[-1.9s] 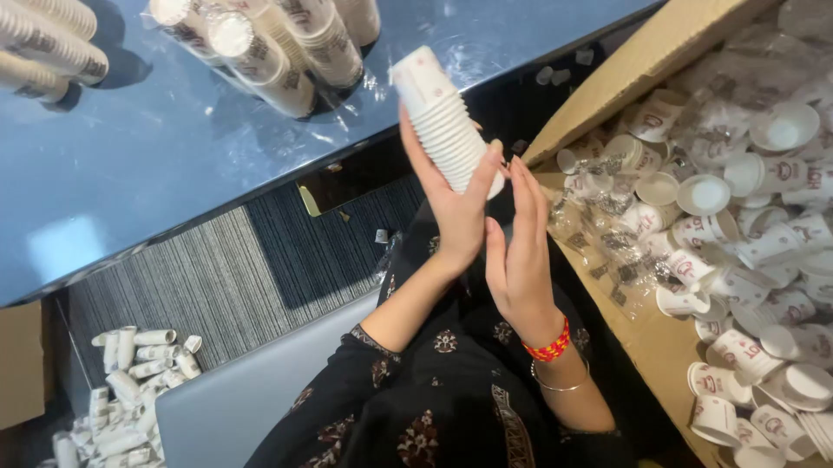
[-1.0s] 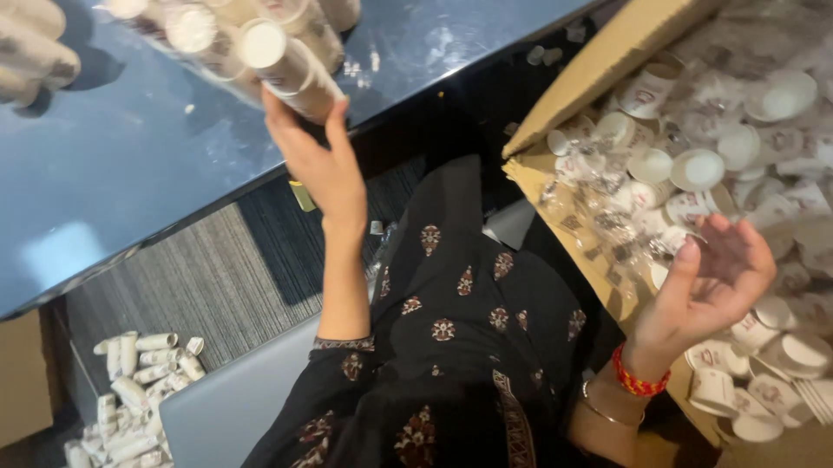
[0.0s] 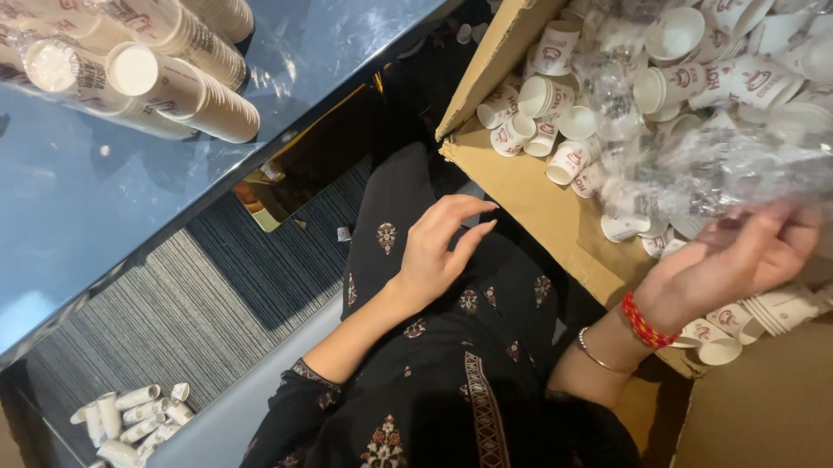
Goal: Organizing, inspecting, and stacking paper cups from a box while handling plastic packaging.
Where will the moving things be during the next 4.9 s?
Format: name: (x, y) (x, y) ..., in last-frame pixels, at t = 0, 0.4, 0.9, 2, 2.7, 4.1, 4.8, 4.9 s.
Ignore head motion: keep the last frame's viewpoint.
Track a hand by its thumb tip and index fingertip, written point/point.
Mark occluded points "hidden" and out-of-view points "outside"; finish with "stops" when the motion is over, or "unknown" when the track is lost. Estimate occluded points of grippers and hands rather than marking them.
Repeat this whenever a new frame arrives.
tall stack of paper cups: (182, 91) (182, 91) (182, 91) (182, 91) (182, 91) (329, 220) (506, 229) (479, 215)
clear plastic sleeve: (729, 169) (445, 264) (369, 288) (304, 162) (163, 115) (317, 256) (500, 233) (469, 209)
left hand: (486, 228)/(486, 208) (381, 186)/(418, 156) (315, 188)/(323, 193) (231, 209)/(240, 185) (149, 142)/(138, 134) (306, 175)/(300, 169) (416, 255)/(376, 176) (443, 284)/(399, 178)
right hand: (774, 205)/(776, 206) (470, 263)/(477, 258) (377, 192)/(353, 166) (243, 128)/(247, 136) (188, 79)/(201, 83) (378, 159)/(377, 159) (510, 241)/(517, 237) (501, 241)/(497, 229)

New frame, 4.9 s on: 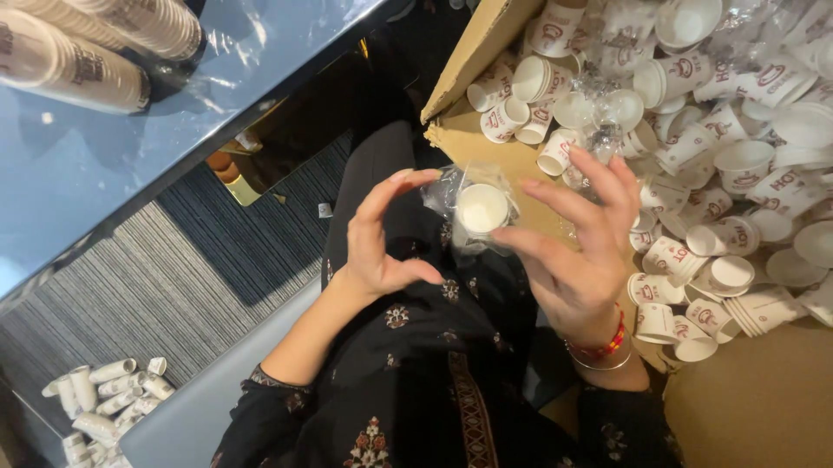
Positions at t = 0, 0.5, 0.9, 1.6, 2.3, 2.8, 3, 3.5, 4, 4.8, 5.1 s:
tall stack of paper cups: (482, 214) (501, 229) (491, 217) (475, 218) (493, 235) (511, 287) (488, 253) (263, 133) (118, 48) (122, 65) (122, 65)
clear plastic sleeve: (471, 208) (533, 229) (528, 224) (494, 224) (489, 241) (517, 293) (494, 258) (263, 133) (118, 48) (128, 66) (128, 66)
left hand: (441, 283)/(399, 173) (505, 245)/(512, 186) (502, 229)/(518, 189) (507, 233)/(518, 195) (515, 290)/(517, 173) (517, 277)/(528, 247) (516, 253)/(510, 219) (313, 131)/(236, 116) (204, 79)/(130, 97) (324, 144)/(293, 152) (448, 178)/(440, 168)
right hand: (503, 242)/(500, 231) (503, 283)/(517, 259) (508, 253)/(518, 244) (486, 249)/(497, 242) (523, 234)/(522, 221) (523, 235)/(506, 231) (520, 222)/(503, 211) (494, 223)/(485, 203) (513, 226)/(506, 206) (548, 267)/(539, 263) (528, 259)/(521, 249)

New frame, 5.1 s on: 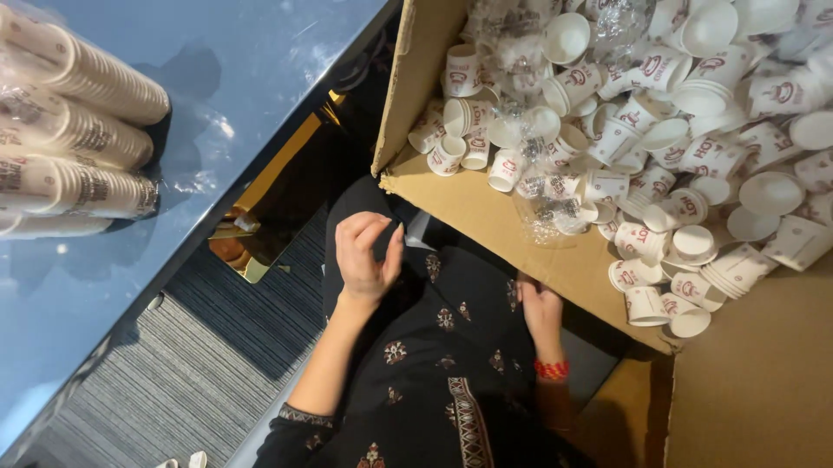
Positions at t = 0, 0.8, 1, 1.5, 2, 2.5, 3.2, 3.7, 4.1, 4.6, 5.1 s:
short stack of paper cups: (465, 117) (465, 117) (465, 117) (535, 197) (499, 176) (518, 198) (510, 199) (460, 162) (464, 173) (501, 206) (504, 206)
white printed paper cup: hidden hidden hidden hidden (574, 196) (529, 198) (534, 202) hidden hidden hidden hidden
white printed paper cup: hidden hidden hidden hidden hidden hidden hidden (504, 184) (490, 189) (548, 205) (532, 203)
left hand: (400, 226)/(385, 221) (477, 198)/(473, 176) (477, 138)/(454, 116) (520, 202)/(519, 202) (474, 177)/(492, 178) (493, 196)/(507, 190) (489, 200)/(501, 194) (445, 172)/(454, 164) (459, 185)/(459, 167) (485, 198)/(494, 176) (501, 209)/(503, 188)
right hand: (514, 278)/(506, 270) (531, 255)/(536, 245) (525, 256)/(531, 245) (564, 239)/(616, 198) (564, 205)/(584, 182) (511, 215)/(544, 174) (530, 207)/(541, 177) (485, 207)/(501, 183) (479, 209)/(502, 196) (533, 222)/(578, 207) (529, 213)/(542, 172)

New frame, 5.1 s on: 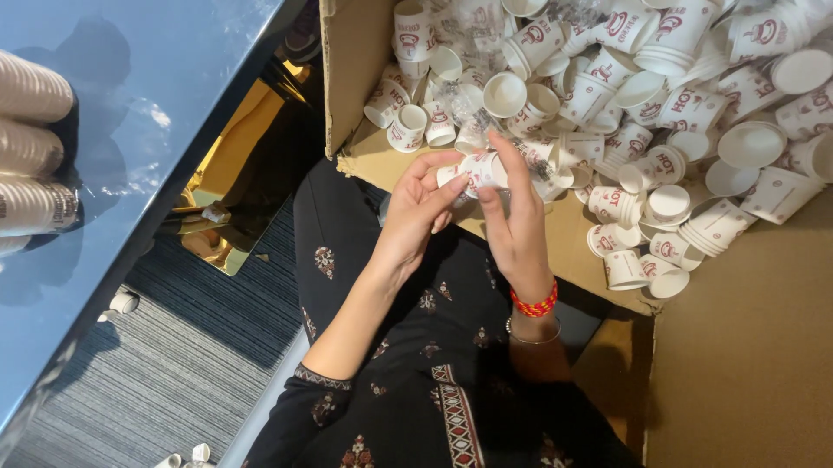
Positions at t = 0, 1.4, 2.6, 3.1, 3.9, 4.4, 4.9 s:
short stack of paper cups: (466, 175) (463, 169) (465, 172) (469, 170) (448, 180) (449, 171) (459, 172)
white printed paper cup: hidden hidden (535, 127) (513, 158) hidden hidden hidden
left hand: (459, 179)/(461, 157) (441, 176)/(454, 152) (448, 177)/(456, 156) (452, 180)/(455, 150) (475, 208)/(459, 154) (461, 201)/(450, 147) (456, 189)/(449, 149)
right hand: (484, 182)/(497, 136) (569, 149)/(618, 128) (520, 142)/(547, 118) (484, 191)/(501, 153) (518, 193)/(538, 161) (532, 212)/(541, 166) (520, 186)/(541, 136)

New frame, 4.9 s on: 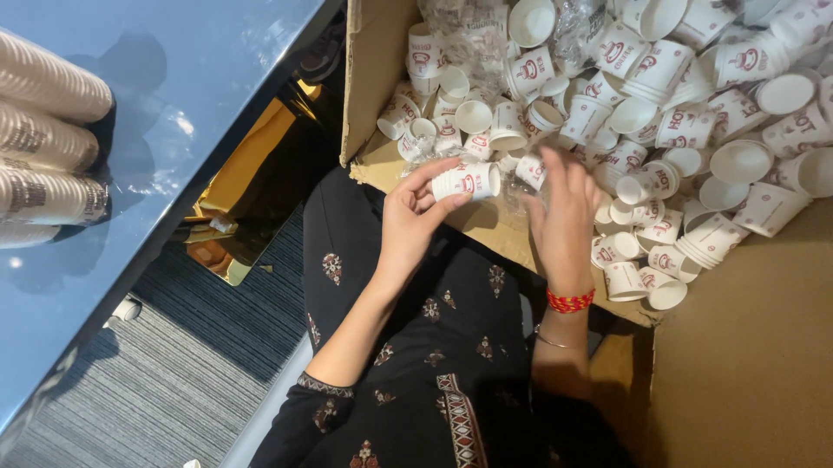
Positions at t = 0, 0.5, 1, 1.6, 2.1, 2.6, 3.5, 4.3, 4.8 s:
short stack of paper cups: (466, 183) (467, 185) (471, 189) (480, 184) (490, 207) (489, 210) (499, 215) (481, 214) (480, 209)
white printed paper cup: (531, 172) (564, 171) (611, 170) (498, 178) hidden hidden hidden hidden hidden
white printed paper cup: hidden hidden (552, 200) (552, 200) (547, 194) (556, 194) (512, 207) hidden hidden
white printed paper cup: hidden hidden hidden hidden hidden hidden hidden (612, 190) (524, 178)
left hand: (463, 200)/(457, 162) (461, 198)/(459, 166) (465, 202)/(461, 167) (465, 200)/(461, 163) (485, 224)/(488, 184) (488, 231)/(488, 195) (506, 248)/(499, 190) (502, 237)/(489, 199) (498, 233)/(496, 192)
right hand: (524, 199)/(544, 151) (531, 176)/(576, 142) (607, 167)/(635, 148) (546, 181)/(584, 149) (548, 216)/(565, 179) (537, 210)/(569, 190) (517, 224)/(531, 191) (588, 187)/(618, 169) (545, 179)/(555, 147)

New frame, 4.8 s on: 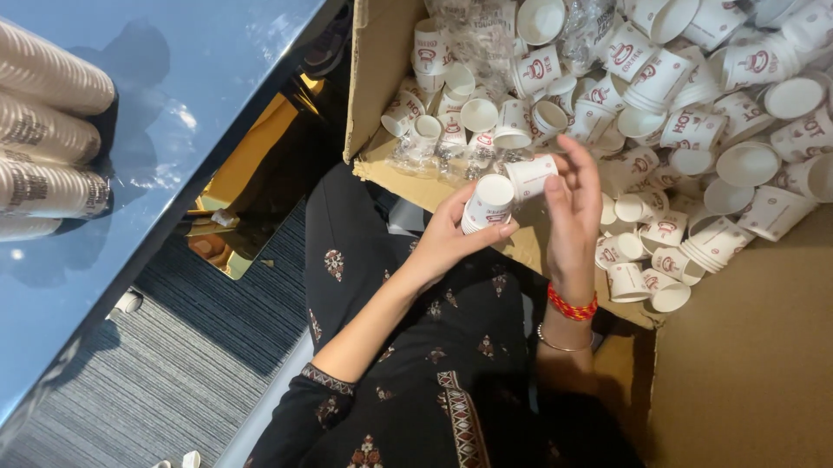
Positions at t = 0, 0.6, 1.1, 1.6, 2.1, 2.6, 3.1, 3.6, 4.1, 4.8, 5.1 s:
short stack of paper cups: (488, 205) (489, 219) (488, 226) (479, 207) (492, 212) (499, 219) (498, 224) (490, 225) (497, 227) (520, 244) (510, 238)
white printed paper cup: (534, 175) (528, 179) (545, 183) (595, 191) hidden hidden hidden hidden hidden hidden hidden
nested white paper cups: hidden hidden hidden hidden hidden (541, 188) (527, 190) (513, 181) (528, 191) (520, 198) (504, 189)
white printed paper cup: hidden hidden hidden hidden hidden hidden hidden (577, 176) (572, 181) (558, 178) (574, 176)
left hand: (506, 230)/(505, 189) (507, 252)/(515, 187) (500, 256)/(512, 195) (482, 232)/(490, 182) (508, 238)/(497, 186) (512, 240)/(502, 195) (515, 257)/(517, 213) (501, 249)/(506, 201) (502, 256)/(514, 209) (527, 272)/(533, 226) (519, 267)/(521, 222)
right hand: (555, 177)/(565, 144) (546, 187)/(553, 158) (533, 195)/(555, 162) (556, 200)/(599, 163) (535, 209)/(561, 160) (569, 197)/(569, 190) (554, 203)/(568, 203) (593, 204)/(576, 187) (556, 199)/(561, 196) (551, 201)/(552, 201) (610, 186)/(611, 177)

